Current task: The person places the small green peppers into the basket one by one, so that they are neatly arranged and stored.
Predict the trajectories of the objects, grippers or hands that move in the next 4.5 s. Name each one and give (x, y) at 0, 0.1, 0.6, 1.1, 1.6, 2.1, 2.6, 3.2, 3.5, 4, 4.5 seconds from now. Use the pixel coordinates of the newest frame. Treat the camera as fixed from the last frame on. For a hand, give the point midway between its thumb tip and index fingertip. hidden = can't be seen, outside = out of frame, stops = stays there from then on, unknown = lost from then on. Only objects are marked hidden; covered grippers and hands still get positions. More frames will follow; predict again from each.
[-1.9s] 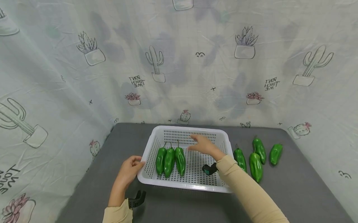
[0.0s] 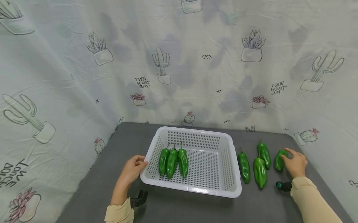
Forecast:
small green pepper: (280, 160) (280, 160) (279, 161) (279, 160) (277, 160) (280, 152) (271, 138) (253, 131) (243, 130) (223, 136) (204, 145)
right hand: (285, 153) (285, 154) (282, 154) (279, 154) (276, 154) (278, 145) (268, 133) (249, 126) (238, 126) (217, 133) (197, 143)

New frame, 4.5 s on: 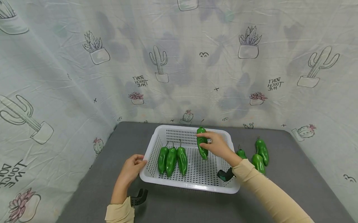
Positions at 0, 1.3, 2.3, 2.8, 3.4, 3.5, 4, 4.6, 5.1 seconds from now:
small green pepper: (202, 142) (192, 158) (190, 161) stops
right hand: (196, 141) (186, 158) (185, 159) (187, 153) (197, 143) (200, 141) (219, 133) (252, 133) (263, 147)

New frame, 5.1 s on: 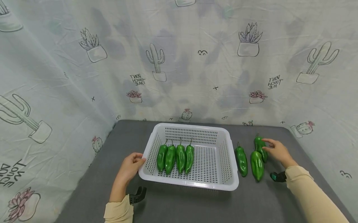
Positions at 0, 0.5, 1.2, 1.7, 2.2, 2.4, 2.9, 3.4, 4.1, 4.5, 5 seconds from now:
small green pepper: (261, 149) (261, 148) (261, 149) (260, 149) (261, 149) (261, 149) (264, 150) (266, 148) (261, 142) (257, 139) (250, 135)
right hand: (262, 144) (259, 146) (257, 146) (256, 147) (257, 147) (257, 147) (260, 147) (261, 145) (256, 139) (252, 136) (245, 133)

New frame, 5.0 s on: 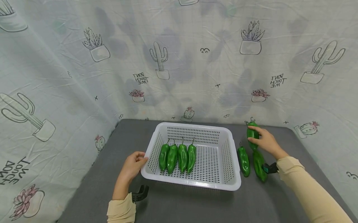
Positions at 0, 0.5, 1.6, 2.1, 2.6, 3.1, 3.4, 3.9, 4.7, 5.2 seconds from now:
small green pepper: (253, 135) (249, 133) (233, 132) (224, 134) (217, 135) (208, 141) (205, 145) (204, 150) (201, 156) (200, 158)
right hand: (248, 133) (244, 130) (228, 128) (219, 131) (212, 131) (202, 138) (199, 142) (198, 148) (195, 157) (194, 158)

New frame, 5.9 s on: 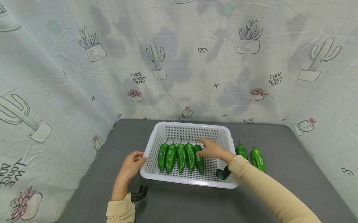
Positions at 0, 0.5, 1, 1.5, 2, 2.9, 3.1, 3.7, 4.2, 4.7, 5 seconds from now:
lighter green pepper: (258, 162) (258, 162) (258, 162) (258, 162) (258, 163) (260, 163) (260, 162) (259, 154) (252, 143) (239, 137) (228, 136)
right hand: (196, 147) (207, 132) (237, 130) (250, 142) (254, 156) (255, 160) (255, 159) (253, 150) (246, 137) (234, 131) (223, 131)

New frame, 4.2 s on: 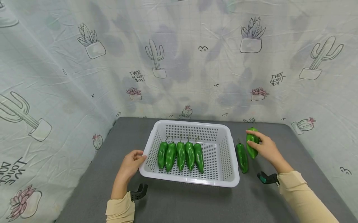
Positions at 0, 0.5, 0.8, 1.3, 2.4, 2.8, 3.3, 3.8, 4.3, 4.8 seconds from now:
lighter green pepper: (252, 142) (240, 136) (229, 136) (216, 138) (208, 150) (208, 154) (207, 156) stops
right hand: (246, 136) (234, 130) (223, 130) (210, 133) (201, 148) (202, 153) (201, 152) (202, 150) (204, 142) (215, 129)

